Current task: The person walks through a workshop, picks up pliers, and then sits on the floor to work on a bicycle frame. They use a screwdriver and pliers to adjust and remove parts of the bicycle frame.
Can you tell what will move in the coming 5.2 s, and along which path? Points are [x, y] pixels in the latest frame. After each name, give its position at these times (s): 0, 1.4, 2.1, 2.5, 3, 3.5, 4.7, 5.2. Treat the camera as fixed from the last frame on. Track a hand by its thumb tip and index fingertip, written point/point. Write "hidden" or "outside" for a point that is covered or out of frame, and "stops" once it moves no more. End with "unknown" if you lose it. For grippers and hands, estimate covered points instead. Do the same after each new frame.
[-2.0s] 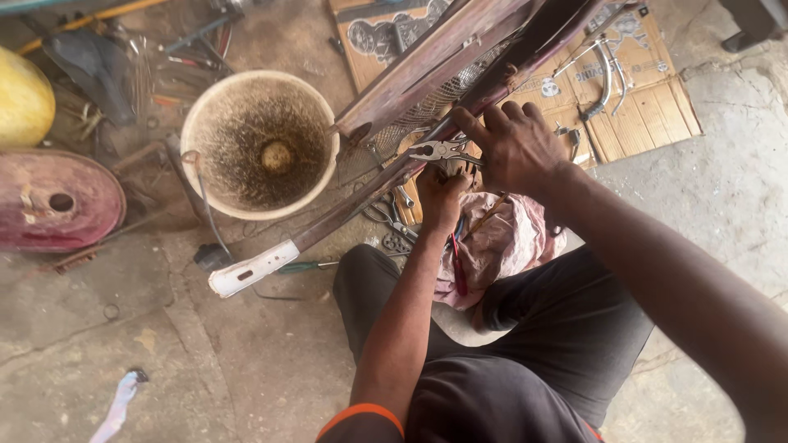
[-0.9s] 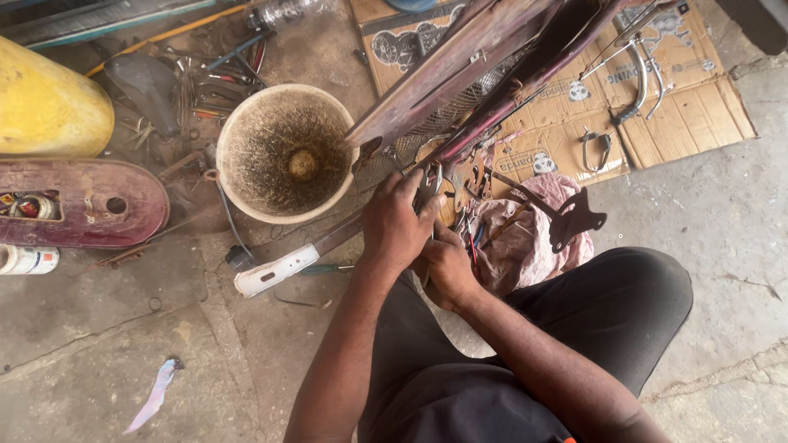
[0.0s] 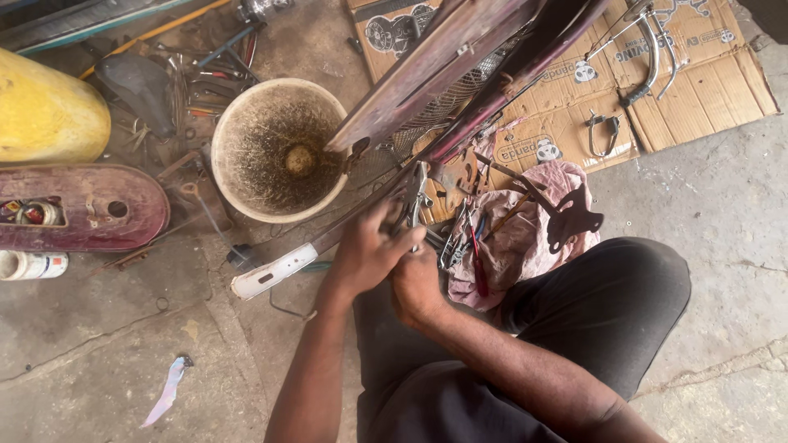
metal pliers: [417, 204] [427, 209] [441, 210] [449, 210] [445, 216] [441, 207] [435, 205] [460, 234]
left hand: [418, 231]/[405, 219] [413, 212]/[411, 205] [438, 223]/[462, 226] [442, 221]/[465, 224] [438, 221]/[459, 229] [433, 217]/[453, 225] [440, 220]/[444, 232] [471, 252]/[486, 248]
right hand: [389, 249]/[383, 241] [420, 243]/[399, 227] [441, 254]/[432, 244] [452, 248]/[450, 255] [455, 247]/[444, 241] [445, 239]/[435, 241] [440, 242]/[425, 250] [459, 257]/[464, 259]

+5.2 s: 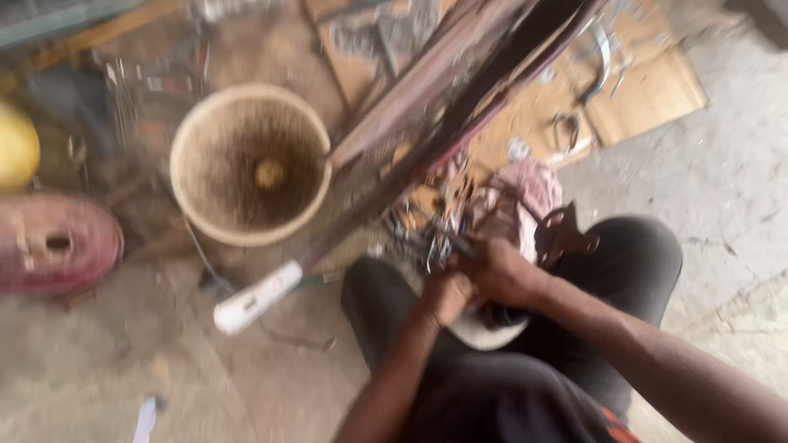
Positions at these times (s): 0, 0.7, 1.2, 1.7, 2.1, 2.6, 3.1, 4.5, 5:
metal pliers: [453, 240] [437, 223] [423, 213] [429, 216] [469, 198] [444, 217] [425, 295] [424, 222] [424, 221]
left hand: [462, 256]/[475, 250] [411, 179]/[407, 177] [415, 189]/[410, 188] [423, 190]/[414, 189] [434, 193]/[416, 188] [426, 188]/[409, 187] [409, 185]/[413, 175] [413, 186]/[410, 182] [414, 184]/[405, 185]
right hand: [456, 264]/[459, 265] [452, 260]/[422, 248] [413, 248]/[395, 231] [423, 253]/[404, 233] [489, 229]/[477, 246] [441, 246]/[420, 258] [440, 313]/[436, 326] [433, 244]/[399, 237] [437, 235]/[399, 260]

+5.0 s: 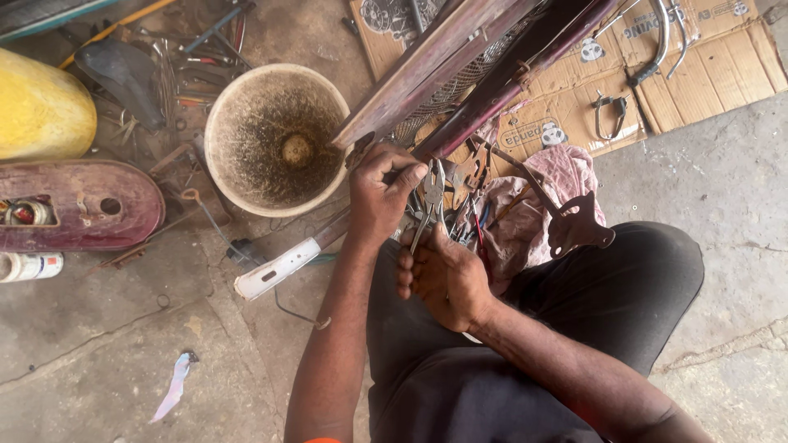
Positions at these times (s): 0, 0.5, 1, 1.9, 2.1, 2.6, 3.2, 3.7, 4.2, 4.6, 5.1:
metal pliers: [433, 206] [444, 226] [467, 218] [426, 198] [463, 194] [472, 188] [469, 188] [470, 189] [458, 191] [431, 195] [453, 195]
left hand: [425, 167]/[418, 167] [415, 167]/[417, 159] [411, 151]/[424, 146] [431, 162]/[436, 150] [434, 168]/[438, 153] [438, 169]/[441, 152] [436, 167]/[440, 153] [434, 168]/[438, 158] [434, 167]/[440, 157] [433, 159]/[436, 154] [436, 160]/[439, 153]
right hand: [445, 221]/[406, 243] [465, 252]/[442, 263] [442, 282]/[431, 272] [414, 223]/[396, 233] [484, 215]/[478, 252] [498, 214]/[487, 237] [492, 210]/[489, 240] [488, 221]/[492, 237] [470, 208]/[459, 230] [417, 225]/[405, 230] [464, 219]/[453, 236]

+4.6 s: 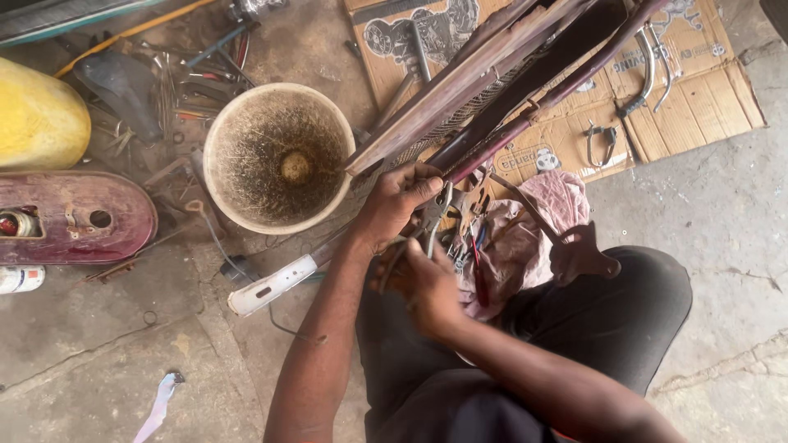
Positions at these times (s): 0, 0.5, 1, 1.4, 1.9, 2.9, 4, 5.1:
metal pliers: [433, 219] [456, 220] [477, 209] [437, 222] [438, 223] [465, 260] [430, 215] [439, 232]
right hand: [419, 248]/[407, 253] [467, 243]/[455, 260] [500, 238]/[502, 252] [418, 236]/[403, 245] [431, 243]/[404, 258] [463, 285]/[439, 277] [419, 238]/[404, 247] [444, 268]/[427, 253]

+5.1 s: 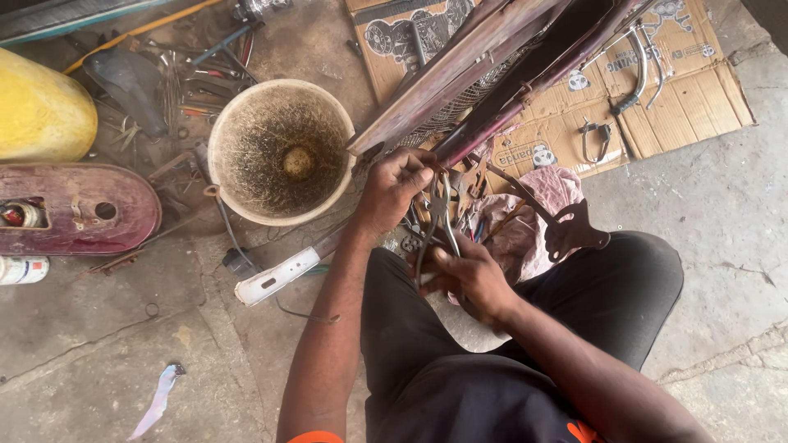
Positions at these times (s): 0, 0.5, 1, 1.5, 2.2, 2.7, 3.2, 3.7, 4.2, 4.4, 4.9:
metal pliers: [438, 218] [441, 207] [434, 205] [443, 209] [447, 205] [468, 190] [432, 261] [426, 269] [438, 252] [434, 251] [430, 250]
left hand: [429, 172]/[435, 163] [435, 174]/[433, 163] [437, 171]/[433, 165] [435, 173]/[433, 169] [436, 172]/[432, 172] [427, 160]/[429, 166] [442, 170]/[434, 171] [444, 157]/[434, 169] [439, 157]/[422, 158] [431, 148]/[419, 162] [438, 162]/[430, 162]
right hand: [443, 252]/[427, 239] [423, 232]/[414, 239] [406, 269]/[413, 248] [444, 234]/[420, 243] [440, 232]/[423, 234] [498, 218]/[489, 211] [437, 282]/[427, 285] [425, 284]/[425, 297] [436, 271]/[431, 277] stops

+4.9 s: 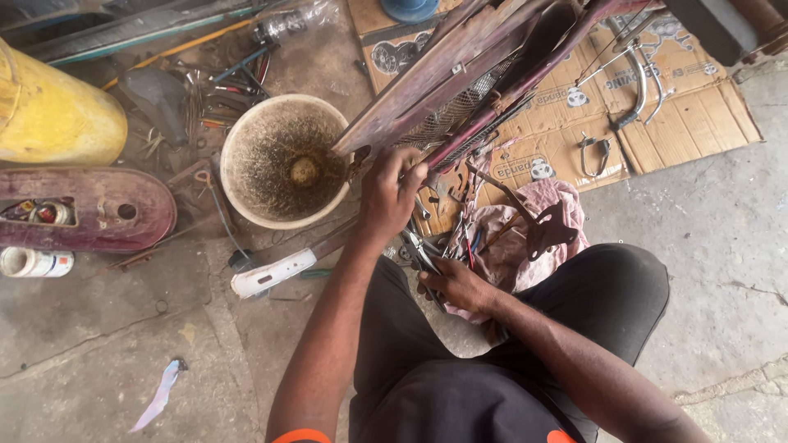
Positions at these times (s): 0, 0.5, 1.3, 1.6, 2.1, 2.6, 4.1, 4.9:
metal pliers: [421, 255] [435, 245] [481, 231] [473, 251] hidden hidden hidden hidden
long green-handled screwdriver: hidden hidden hidden hidden hidden hidden [593, 279] [625, 279]
left hand: [424, 166]/[417, 167] [400, 159]/[394, 182] [465, 231]/[461, 224] [447, 235]/[436, 220] [460, 247]/[449, 233] [416, 259]/[411, 256] [501, 187]/[520, 199] [638, 307]/[620, 268]
right hand: [423, 276]/[424, 283] [433, 264]/[434, 272] [470, 222]/[483, 217] [465, 254]/[474, 263] [463, 277]/[471, 274] [411, 267]/[407, 248] [691, 353]/[698, 325] outside/[772, 294]

